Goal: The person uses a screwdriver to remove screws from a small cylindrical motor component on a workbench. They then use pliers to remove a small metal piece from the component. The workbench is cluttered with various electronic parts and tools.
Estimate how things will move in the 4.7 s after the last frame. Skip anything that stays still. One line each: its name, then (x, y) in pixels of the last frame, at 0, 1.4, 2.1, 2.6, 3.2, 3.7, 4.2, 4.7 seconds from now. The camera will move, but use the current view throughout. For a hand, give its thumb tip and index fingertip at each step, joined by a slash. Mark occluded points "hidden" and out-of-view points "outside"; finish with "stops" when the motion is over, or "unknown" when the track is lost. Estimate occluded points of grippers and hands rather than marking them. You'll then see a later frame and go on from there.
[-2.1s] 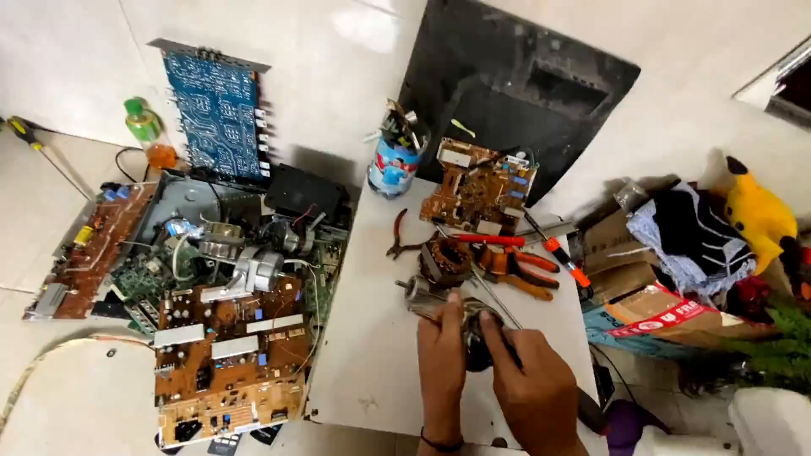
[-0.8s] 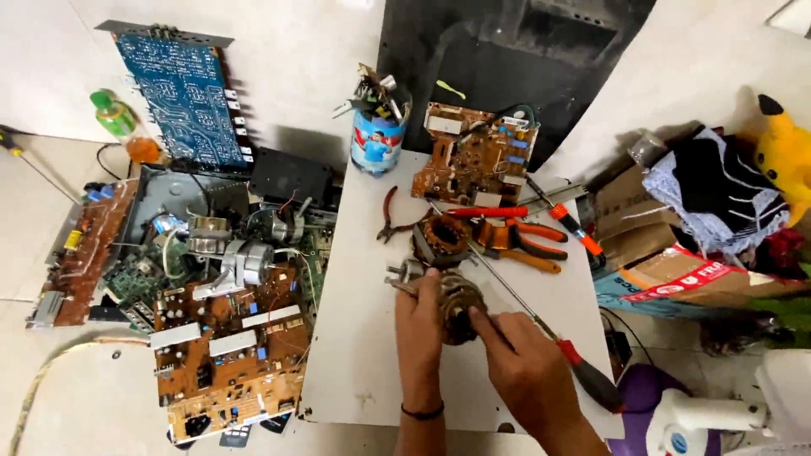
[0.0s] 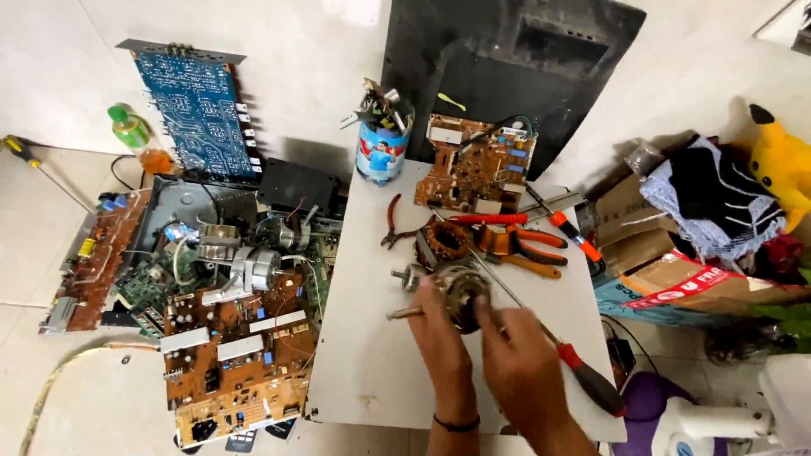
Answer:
round metal motor end cap with bolt: (459, 298) (454, 295) (455, 293) (458, 292) (450, 306) (451, 305) (440, 308) (460, 313)
dark strip of sandpaper: (483, 309) (460, 325) (464, 323) (465, 318) (476, 333) (476, 330) (479, 321) (487, 325)
left hand: (427, 280)/(459, 281) (413, 284)/(445, 293) (414, 278)/(448, 292) (420, 280)/(451, 282) (413, 298)/(431, 291) (411, 297)/(434, 299) (406, 292)/(426, 296) (425, 300)/(448, 306)
right hand: (481, 325)/(479, 290) (460, 349)/(458, 312) (461, 349)/(454, 315) (466, 345)/(458, 309) (480, 353)/(472, 314) (479, 346)/(469, 312) (487, 339)/(472, 299) (492, 338)/(482, 310)

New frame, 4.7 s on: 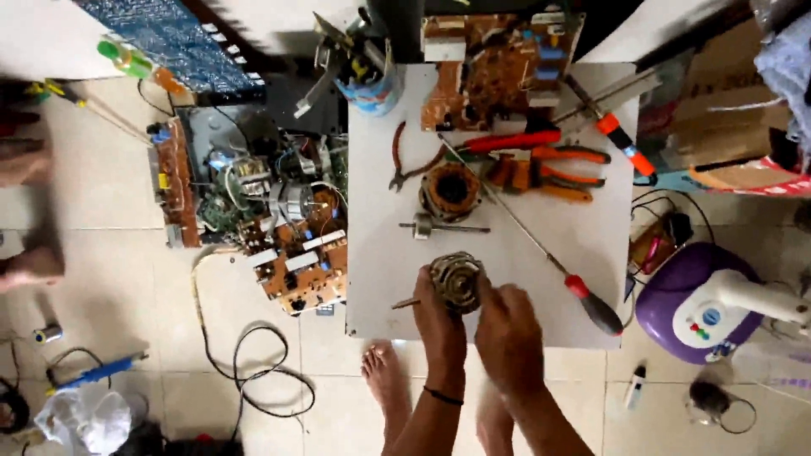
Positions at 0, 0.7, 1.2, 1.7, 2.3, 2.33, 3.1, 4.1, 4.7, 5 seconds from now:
round metal motor end cap with bolt: (456, 281) (463, 276) (462, 265) (456, 276) (461, 279) (463, 279) (464, 285) (462, 292) (460, 294) (460, 287)
dark strip of sandpaper: (485, 286) (490, 285) (476, 291) (464, 282) (472, 285) (473, 282) (472, 291) (476, 292) stops
left hand: (423, 270)/(445, 274) (429, 263)/(453, 262) (426, 254)/(451, 255) (422, 265)/(452, 265) (431, 269)/(449, 285) (434, 269)/(452, 286) (434, 272)/(455, 285) (450, 257)/(450, 281) (448, 259)/(452, 282) (443, 252)/(448, 275)
right hand: (489, 296)/(481, 273) (495, 301)/(487, 274) (482, 307)/(469, 282) (480, 297)/(462, 275) (483, 294)/(469, 282) (479, 293)/(467, 281) (479, 304)/(470, 288) (497, 313)/(473, 289) (493, 311)/(474, 289) (499, 314)/(475, 292)

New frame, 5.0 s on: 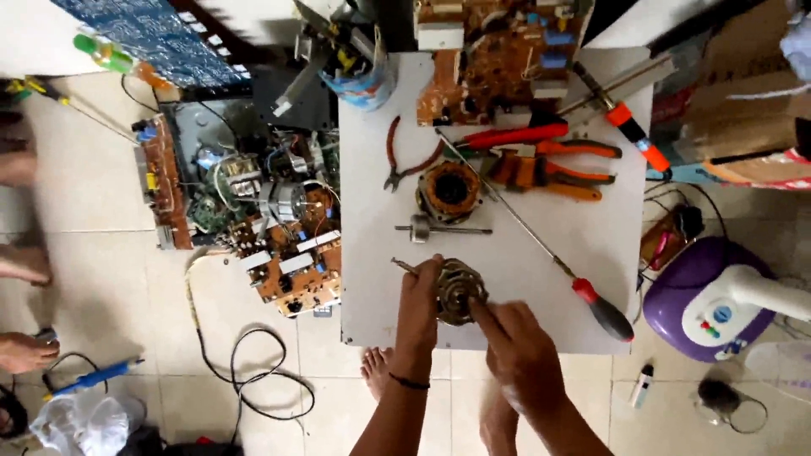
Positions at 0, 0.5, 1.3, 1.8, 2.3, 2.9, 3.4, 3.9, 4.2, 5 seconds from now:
round metal motor end cap with bolt: (457, 293) (458, 298) (458, 292) (457, 279) (446, 262) (469, 257) (453, 257) (470, 258) (464, 259) (455, 260)
dark strip of sandpaper: (478, 303) (478, 310) (476, 307) (482, 284) (471, 288) (527, 286) (520, 279) (492, 276) (478, 261) (485, 285)
left hand: (440, 256)/(445, 280) (441, 262)/(444, 290) (426, 265)/(444, 285) (415, 270)/(435, 256) (404, 264)/(425, 259) (421, 249)/(445, 218) (444, 257)/(445, 223) (453, 251)/(468, 230) (447, 250)/(465, 248) (412, 259)/(423, 235)
right hand: (500, 322)/(474, 299) (501, 330)/(475, 308) (495, 321)/(475, 306) (495, 296)/(478, 286) (463, 299)/(454, 283) (530, 259)/(529, 243) (522, 254)/(520, 238) (483, 269)/(484, 254) (479, 257)/(481, 255) (482, 255)/(491, 267)

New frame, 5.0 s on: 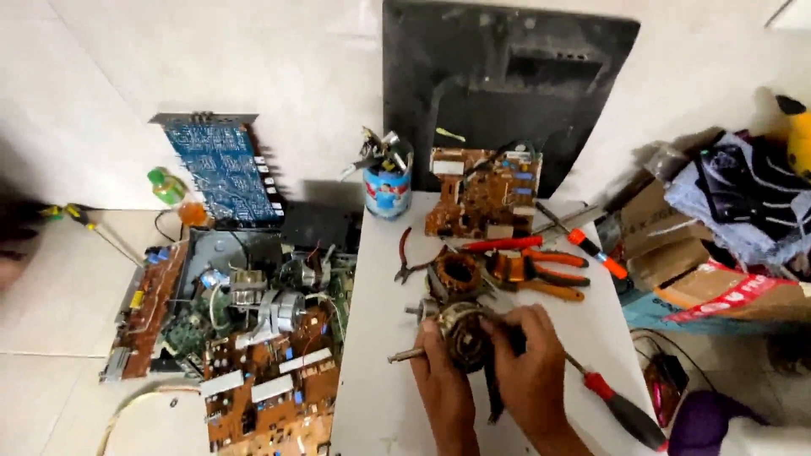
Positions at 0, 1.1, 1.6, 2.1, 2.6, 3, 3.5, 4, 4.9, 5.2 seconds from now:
round metal motor end cap with bolt: (464, 337) (468, 322) (462, 324) (434, 329) (453, 346) (452, 349) (428, 346) (405, 335) (421, 340) (407, 342)
dark strip of sandpaper: (498, 355) (479, 342) (469, 344) (520, 337) (501, 368) (509, 354) (477, 370) (537, 360) (489, 309) (473, 287)
left hand: (424, 327)/(430, 320) (439, 324)/(440, 308) (430, 327)/(428, 317) (394, 327)/(415, 307) (418, 322)/(440, 312) (421, 320)/(433, 317) (395, 329)/(407, 330) (363, 329)/(382, 315) (446, 383)/(437, 343) (435, 357)/(423, 333)
right hand: (491, 321)/(502, 333) (469, 350)/(460, 320) (469, 356)/(458, 327) (516, 332)/(517, 307) (493, 326)/(470, 328) (506, 334)/(507, 315) (484, 378)/(457, 354) (536, 332)/(531, 315) (470, 303)/(486, 269) (459, 305)/(460, 276)

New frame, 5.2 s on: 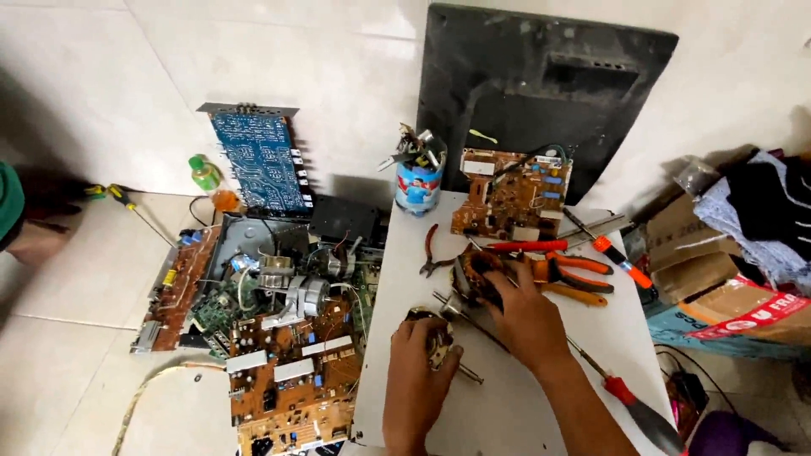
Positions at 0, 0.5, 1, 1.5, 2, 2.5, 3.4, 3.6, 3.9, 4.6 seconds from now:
round metal motor end cap with bolt: (430, 334) (412, 340) stops
dark strip of sandpaper: (498, 286) (532, 348) (541, 345) (485, 325) (496, 331) stops
motor stator with copper windings: (480, 274) (482, 283) (445, 310) (473, 330) (480, 335) (474, 336) stops
left hand: (459, 349)/(447, 326) (453, 306)/(444, 281) (426, 308)/(412, 292) (444, 306)/(463, 299) (462, 306)/(477, 324) (450, 305)/(465, 316) (453, 310)/(450, 298) (454, 313)/(459, 300) (459, 312)/(459, 299) (452, 313)/(452, 300)
right hand: (483, 303)/(486, 274) (512, 304)/(517, 284) (538, 315)/(536, 311) (512, 366)/(485, 339) (508, 375)/(499, 351) (495, 375)/(487, 350) (509, 353)/(492, 326) (509, 348)/(492, 320) (509, 345)/(499, 317) (506, 338)/(489, 312)

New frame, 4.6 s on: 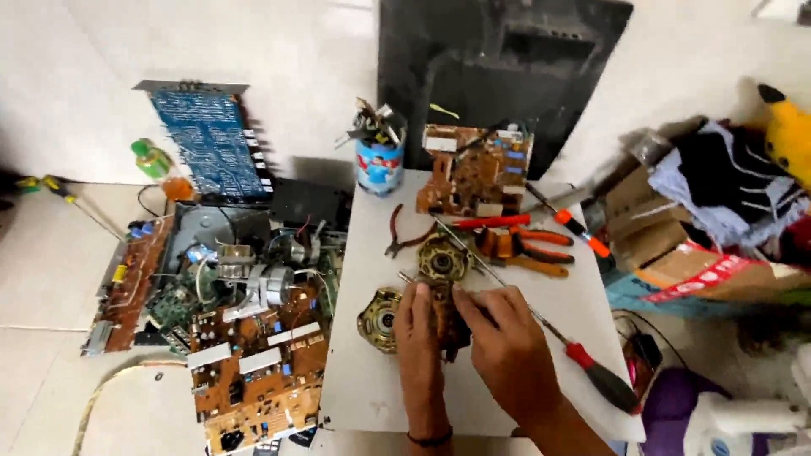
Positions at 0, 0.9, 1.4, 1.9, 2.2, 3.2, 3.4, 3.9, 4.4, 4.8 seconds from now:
dark strip of sandpaper: (460, 301) (456, 300) (455, 299) (453, 301) (464, 350) (524, 342) (518, 322) (454, 295) (448, 291) (444, 302)
motor stator with copper windings: (445, 315) (442, 311) (441, 309) (442, 309) (431, 307) (451, 309) (455, 317) (454, 323) (443, 319) (437, 310)
left hand: (420, 289)/(421, 277) (417, 286)/(415, 275) (413, 283)/(410, 273) (414, 284)/(436, 278) (395, 282)/(430, 277) (420, 290)/(433, 281) (434, 291)/(438, 282) (441, 292)/(445, 307) (432, 292)/(437, 298) (421, 281)/(432, 286)
right hand: (474, 312)/(457, 287) (477, 339)/(455, 316) (479, 340)/(459, 321) (475, 343)/(457, 317) (506, 354)/(471, 343) (521, 308)/(517, 293) (511, 313)/(503, 293) (476, 318)/(459, 286) (462, 315)/(449, 287) (466, 348)/(450, 321)

